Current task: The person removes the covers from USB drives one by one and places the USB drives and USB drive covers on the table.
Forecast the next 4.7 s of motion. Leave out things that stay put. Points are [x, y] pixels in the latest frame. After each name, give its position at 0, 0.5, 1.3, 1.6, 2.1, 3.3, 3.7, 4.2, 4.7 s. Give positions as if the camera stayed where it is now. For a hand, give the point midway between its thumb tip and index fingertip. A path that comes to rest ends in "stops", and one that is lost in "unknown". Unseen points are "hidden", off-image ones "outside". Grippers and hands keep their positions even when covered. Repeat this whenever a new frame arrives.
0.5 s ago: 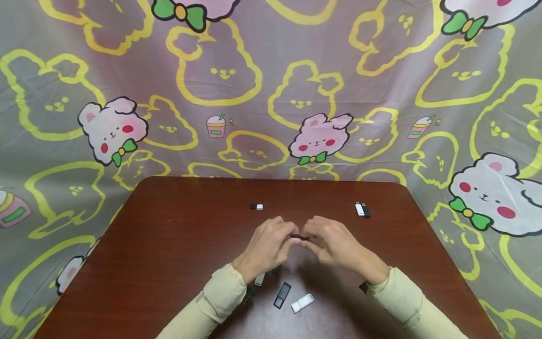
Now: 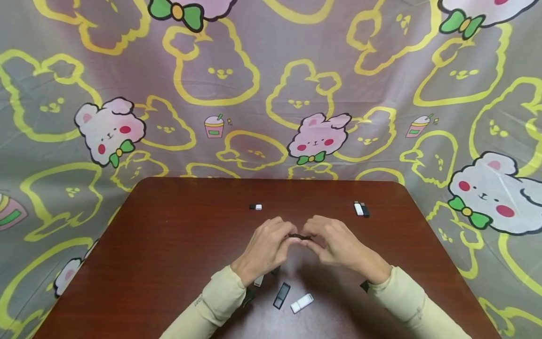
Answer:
black USB drive: [305, 238] [328, 216] [353, 194] [353, 201] [352, 207] stops
black USB drive cover: [293, 235] hidden hidden [268, 225] [274, 221] [267, 211] [265, 202] [269, 202] [266, 205]
right hand: [303, 244] [328, 225] [354, 197] [354, 204] [355, 210] [350, 215] [354, 205] [339, 200] [327, 207]

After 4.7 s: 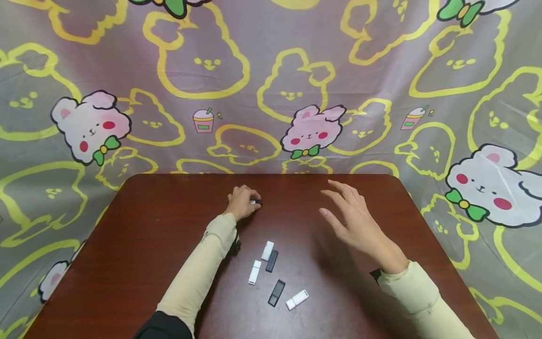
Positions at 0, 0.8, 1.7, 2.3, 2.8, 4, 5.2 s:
white USB drive: [301, 297] [301, 297] [300, 300] [300, 299] [306, 246] [296, 234] [357, 197]
white USB drive cover: [290, 303] [290, 303] [290, 306] [291, 303] [296, 245] [289, 235] hidden
left hand: [260, 204] [257, 202] [248, 231] [259, 243] [270, 235] [293, 239] unknown
right hand: [321, 204] [312, 213] [294, 285] [302, 300] [309, 248] [296, 239] [354, 201]

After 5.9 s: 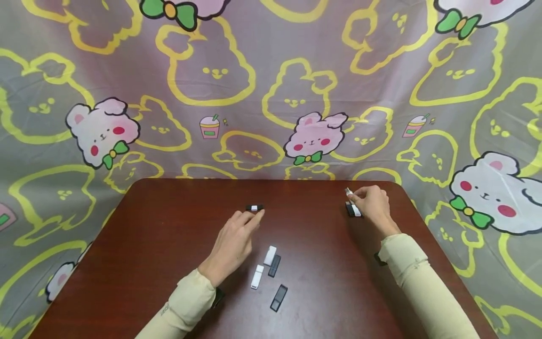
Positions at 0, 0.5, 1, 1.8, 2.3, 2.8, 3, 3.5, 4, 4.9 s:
white USB drive: [351, 195] [345, 209] stops
white USB drive cover: hidden [259, 225] [260, 227] [259, 209] [267, 199] [269, 204] [267, 206] stops
left hand: [258, 220] [262, 223] [262, 229] [260, 211] [268, 201] [270, 207] [269, 209] [266, 209] [260, 200] [239, 227]
right hand: [351, 196] [346, 209] [346, 211] [351, 202] [344, 193] [332, 198] [330, 201] [327, 209] [315, 213] [280, 243]

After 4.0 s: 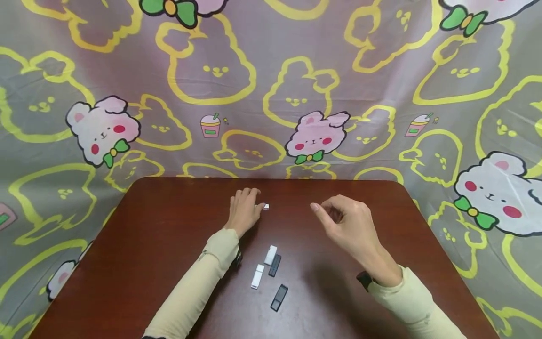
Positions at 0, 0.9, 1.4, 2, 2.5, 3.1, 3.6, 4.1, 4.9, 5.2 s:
black USB drive: [276, 262] [276, 262] [274, 263] [284, 236] [299, 214] [299, 218] [300, 229] [325, 217] [343, 195] [341, 204]
black USB drive cover: [273, 272] [273, 272] [271, 271] [281, 244] [294, 224] [292, 223] [291, 228] [276, 233] hidden hidden
left hand: [261, 200] [240, 227] [241, 231] [253, 229] [286, 220] [295, 224] [296, 233] [278, 237] [264, 220] [262, 222]
right hand: [316, 213] [281, 242] [270, 266] [281, 237] [295, 215] [293, 223] [297, 231] [326, 223] [346, 198] [343, 206]

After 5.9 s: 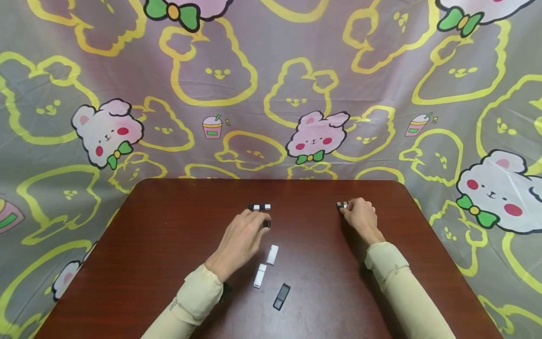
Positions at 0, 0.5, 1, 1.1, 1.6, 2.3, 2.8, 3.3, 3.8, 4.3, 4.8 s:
black USB drive cover: [267, 223] [271, 214] [271, 203] [273, 200] [277, 202] [272, 204] stops
white USB drive: [274, 251] [274, 251] [274, 251] [274, 251] [274, 251] [274, 251] [274, 251] [274, 251] [274, 251] [274, 252] [278, 230]
white USB drive cover: [271, 261] [271, 261] [271, 261] [271, 261] [271, 261] [271, 261] [271, 261] [271, 261] [271, 261] [268, 260] [270, 232]
left hand: [269, 225] [273, 215] [271, 204] [274, 202] [277, 205] [272, 207] [273, 203] [247, 213] [234, 232] [234, 236] [250, 230]
right hand: [344, 211] [341, 217] [344, 197] [344, 193] [336, 196] [331, 202] [328, 203] [307, 213] [276, 238] [273, 252] [280, 232]

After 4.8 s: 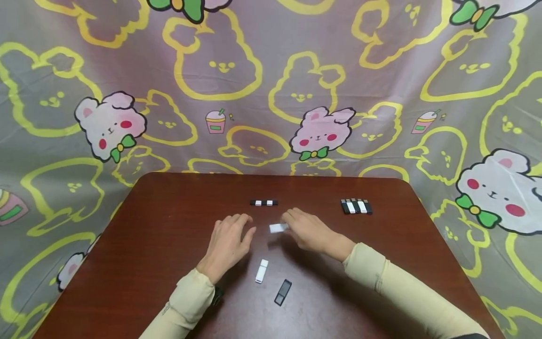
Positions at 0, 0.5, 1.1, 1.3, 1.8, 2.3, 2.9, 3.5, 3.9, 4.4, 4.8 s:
white USB drive: [281, 227] [288, 218] [295, 225] [298, 230] [341, 197] [345, 187] [340, 201] [338, 206] stops
white USB drive cover: [273, 229] [280, 217] [286, 224] [289, 230] [266, 230] [268, 231] hidden hidden [267, 230] [272, 221] [273, 217]
left hand: [253, 226] [281, 220] [292, 228] [292, 234] [269, 233] [270, 233] [260, 230] [262, 234] [262, 233] [270, 219] [274, 216]
right hand: [283, 229] [292, 220] [295, 228] [297, 233] [341, 201] [344, 190] [342, 205] [340, 213] [342, 213] [343, 206] [338, 208]

